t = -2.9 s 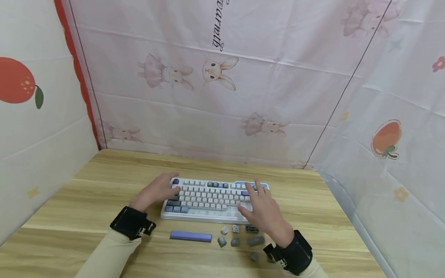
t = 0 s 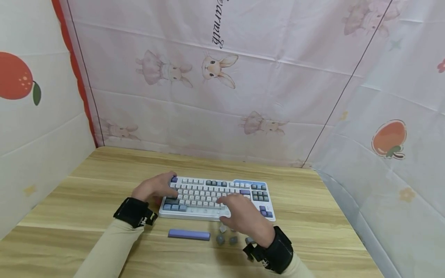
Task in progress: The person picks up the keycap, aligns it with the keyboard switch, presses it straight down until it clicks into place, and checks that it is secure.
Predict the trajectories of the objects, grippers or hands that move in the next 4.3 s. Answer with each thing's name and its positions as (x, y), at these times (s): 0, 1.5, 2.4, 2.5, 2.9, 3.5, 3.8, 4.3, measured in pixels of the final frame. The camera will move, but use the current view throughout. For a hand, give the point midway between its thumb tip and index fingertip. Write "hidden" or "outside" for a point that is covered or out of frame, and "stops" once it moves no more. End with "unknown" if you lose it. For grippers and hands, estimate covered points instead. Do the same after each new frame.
long purple spacebar keycap: (189, 234) (189, 234) (190, 234) (190, 235) (190, 233) (201, 218) (202, 213) (204, 210)
right hand: (215, 211) (190, 233) (191, 236) (191, 237) (193, 234) (204, 219) (205, 216) (203, 212)

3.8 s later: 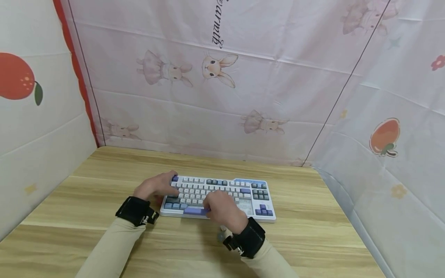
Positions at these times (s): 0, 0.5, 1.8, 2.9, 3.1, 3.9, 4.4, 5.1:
right hand: (206, 214) (204, 211) (208, 209) (206, 205) stops

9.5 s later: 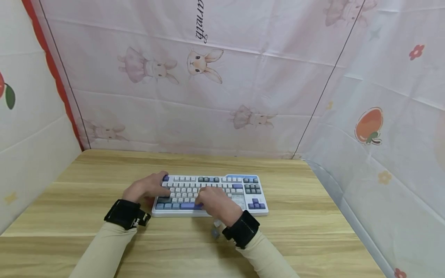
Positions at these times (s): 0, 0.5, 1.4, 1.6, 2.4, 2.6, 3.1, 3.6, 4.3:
right hand: (195, 206) (204, 200) (197, 206) (198, 202) (203, 209) (204, 216) (209, 226) (210, 230) (209, 236)

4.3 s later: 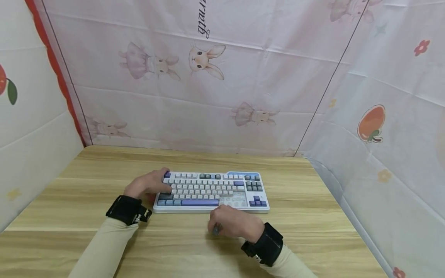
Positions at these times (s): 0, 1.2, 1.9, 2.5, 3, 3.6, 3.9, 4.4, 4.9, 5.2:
small gray keycap: (216, 230) (216, 231) (217, 226) (222, 214) (223, 208) (224, 203) (226, 201) (229, 194) (225, 197) (223, 200)
right hand: (210, 234) (212, 237) (213, 233) (218, 217) (218, 212) (219, 205) (220, 202) (223, 196) (219, 198) (218, 199)

